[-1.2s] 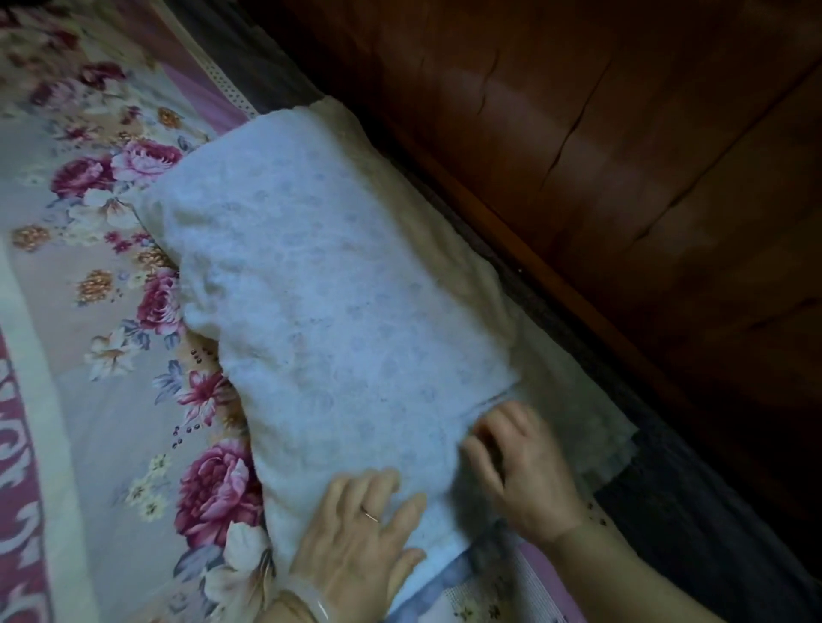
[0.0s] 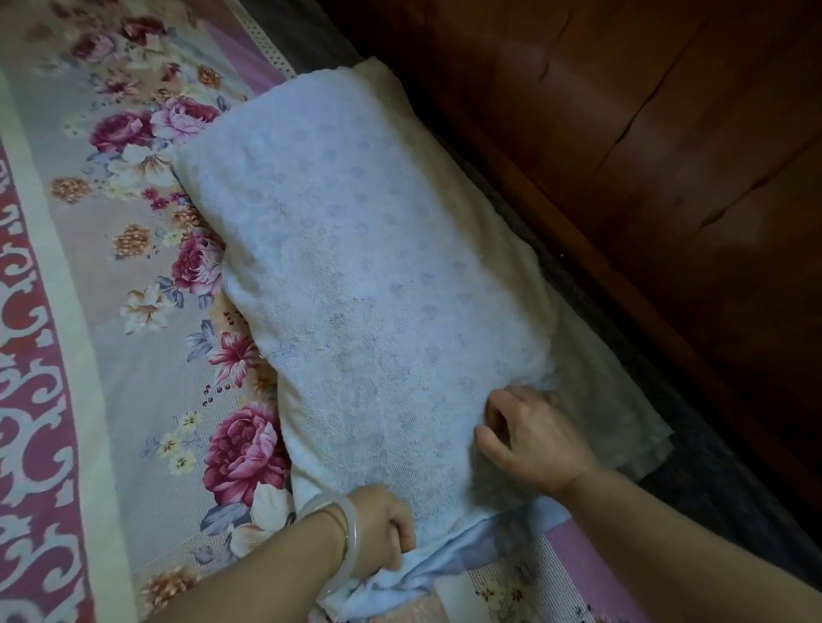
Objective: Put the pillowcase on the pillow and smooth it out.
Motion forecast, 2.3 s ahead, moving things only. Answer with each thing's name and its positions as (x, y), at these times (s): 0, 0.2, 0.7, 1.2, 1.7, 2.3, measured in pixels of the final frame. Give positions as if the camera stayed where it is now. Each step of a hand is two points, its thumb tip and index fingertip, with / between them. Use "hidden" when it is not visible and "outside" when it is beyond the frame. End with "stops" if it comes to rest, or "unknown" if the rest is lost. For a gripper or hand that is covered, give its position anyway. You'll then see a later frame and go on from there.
left hand: (386, 542)/(407, 556) (401, 541)/(412, 552) (387, 386)/(384, 416) (337, 324)/(297, 304) (310, 285)/(260, 265) (303, 312)/(272, 282)
right hand: (479, 425)/(499, 429) (478, 423)/(497, 427) (497, 367)/(504, 391) (478, 308)/(495, 287) (491, 283)/(516, 280) (453, 322)/(483, 288)

